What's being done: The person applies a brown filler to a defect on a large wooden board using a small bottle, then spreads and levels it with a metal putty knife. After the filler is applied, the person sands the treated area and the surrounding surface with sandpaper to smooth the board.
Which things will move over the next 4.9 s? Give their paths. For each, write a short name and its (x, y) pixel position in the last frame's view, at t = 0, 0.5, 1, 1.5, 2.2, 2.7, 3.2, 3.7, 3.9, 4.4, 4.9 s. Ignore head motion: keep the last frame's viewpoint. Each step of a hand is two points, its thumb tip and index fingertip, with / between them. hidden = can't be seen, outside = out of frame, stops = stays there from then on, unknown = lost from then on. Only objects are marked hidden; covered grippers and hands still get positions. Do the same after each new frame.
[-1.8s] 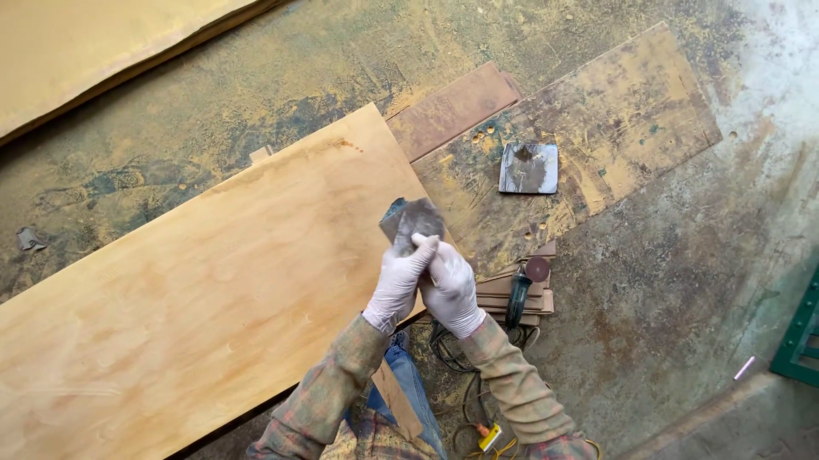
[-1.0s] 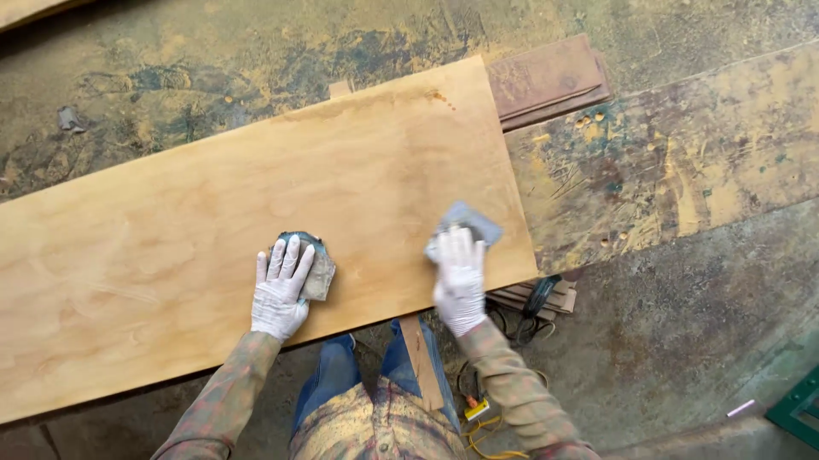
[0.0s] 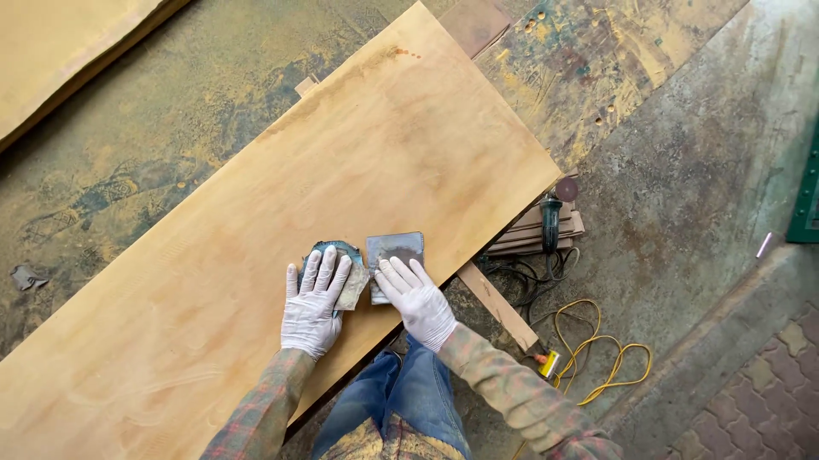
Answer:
square gray sandpaper pad: (395, 264) (442, 202) (532, 176) (559, 186) (525, 155) (442, 13) (547, 146) (503, 83) (548, 138) (534, 121) (463, 34)
worn blue and gray sandpaper wad: (338, 273) (337, 275) (339, 276) (375, 263) (371, 264) (375, 272) (376, 274) (372, 268) stops
left hand: (340, 300)/(346, 258) (339, 302)/(347, 259) (339, 305)/(348, 261) (376, 291)/(384, 248) (374, 293)/(383, 247) (382, 297)/(386, 249) (381, 299)/(385, 251) (378, 293)/(383, 247) stops
right hand: (411, 271)/(394, 250) (450, 228)/(430, 212) (496, 222)/(482, 209) (512, 230)/(507, 211) (501, 203)/(489, 182) (435, 62)/(420, 41) (535, 182)/(521, 160) (499, 130)/(483, 105) (537, 176)/(524, 152) (525, 160)/(513, 135) (457, 92)/(446, 66)

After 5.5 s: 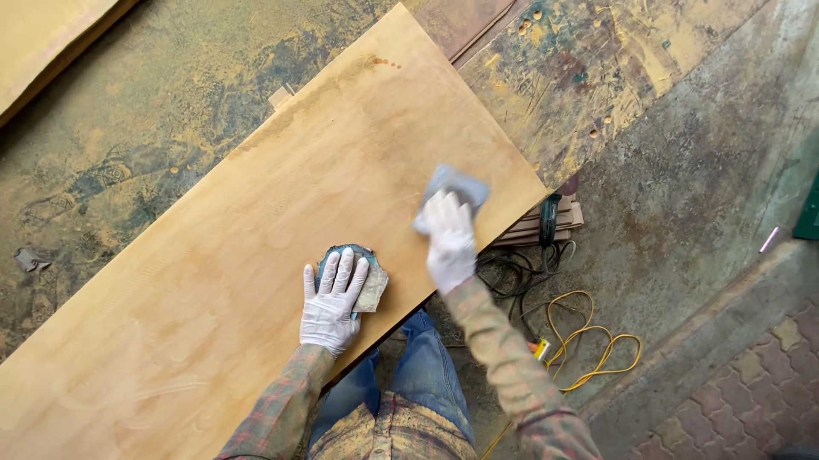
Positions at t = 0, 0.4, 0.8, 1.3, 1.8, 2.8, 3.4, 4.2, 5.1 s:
square gray sandpaper pad: (452, 201) (406, 217) (414, 223) (495, 197) (543, 175) (370, 198) (450, 117) (406, 262) (365, 334)
worn blue and gray sandpaper wad: (354, 277) (354, 279) (354, 279) (355, 277) (352, 277) (357, 279) (355, 280) (258, 313) (254, 312)
left hand: (356, 305)/(364, 261) (357, 305)/(363, 261) (359, 302)/(363, 261) (360, 302)/(364, 260) (357, 304)/(363, 262) (360, 304)/(361, 260) (364, 306)/(361, 261) (265, 339)/(272, 301) (265, 336)/(272, 299)
right hand: (436, 227)/(430, 203) (409, 227)/(397, 205) (416, 241)/(400, 225) (471, 230)/(456, 222) (513, 199)/(513, 180) (390, 204)/(365, 188) (425, 151)/(411, 133) (395, 286)/(383, 272) (374, 342)/(360, 331)

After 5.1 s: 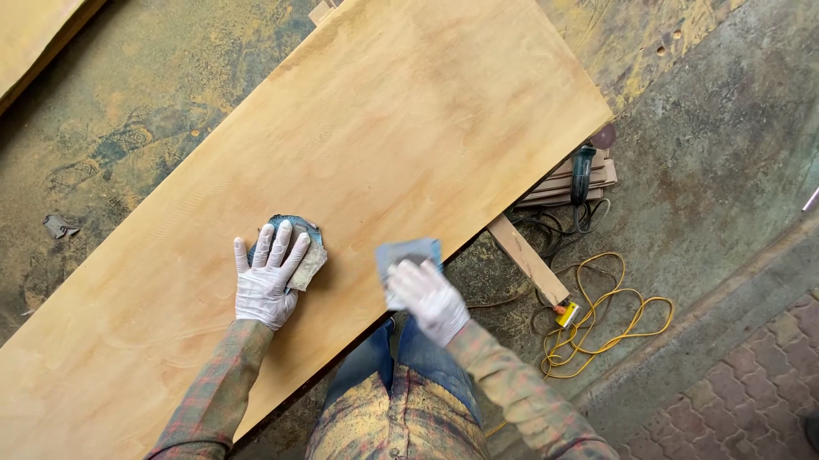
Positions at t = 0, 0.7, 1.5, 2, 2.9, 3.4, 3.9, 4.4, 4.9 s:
square gray sandpaper pad: (409, 270) (518, 193) (467, 206) (531, 59) (443, 128) (422, 155) (581, 78) (583, 79) (438, 256)
worn blue and gray sandpaper wad: (292, 250) (404, 243) (404, 244) (404, 243) (404, 242) (404, 240) (481, 127) (489, 116) (336, 283)
left hand: (302, 277)/(310, 236) (393, 272)/(424, 227) (392, 272)/(421, 228) (393, 272)/(421, 229) (393, 273)/(422, 228) (393, 271)/(419, 227) (465, 167)/(491, 120) (475, 158)/(496, 106) (329, 310)/(355, 266)
right hand: (419, 278)/(404, 266) (509, 203)/(506, 189) (475, 208)/(469, 191) (493, 107)/(485, 85) (460, 137)/(441, 122) (446, 178)/(422, 166) (557, 109)/(561, 77) (556, 111)/(563, 72) (451, 258)/(435, 235)

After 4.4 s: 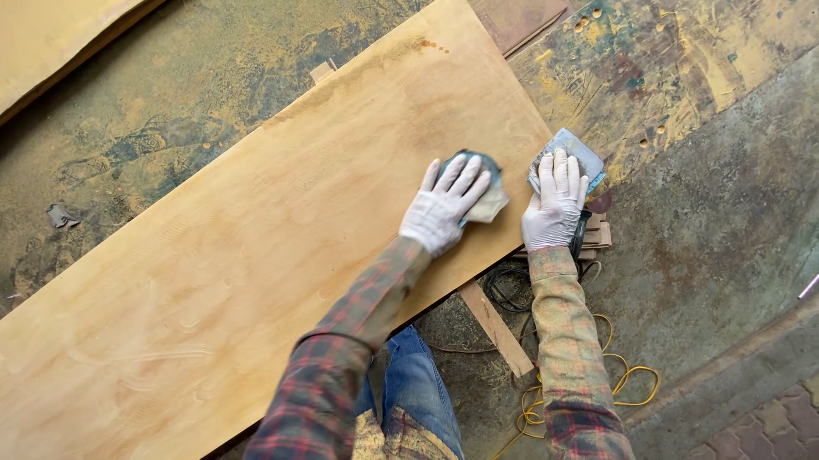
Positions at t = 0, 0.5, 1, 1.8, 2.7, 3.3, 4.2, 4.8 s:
square gray sandpaper pad: (567, 164) (408, 312) (434, 285) (410, 267) (329, 227) (362, 144) (305, 172) (450, 21)
worn blue and gray sandpaper wad: (472, 187) (306, 323) (308, 325) (332, 307) (370, 297) stops
left hand: (456, 223)/(480, 179) (294, 349)/(327, 309) (296, 352)/(327, 311) (319, 336)/(354, 292) (360, 311)/(387, 278) stops
right hand: (540, 187)/(548, 155) (420, 315)/(407, 291) (437, 297)/(423, 280) (432, 277)/(408, 261) (364, 232)/(327, 220) (374, 174)/(342, 157) (333, 188)/(298, 172) (417, 59)/(406, 39)

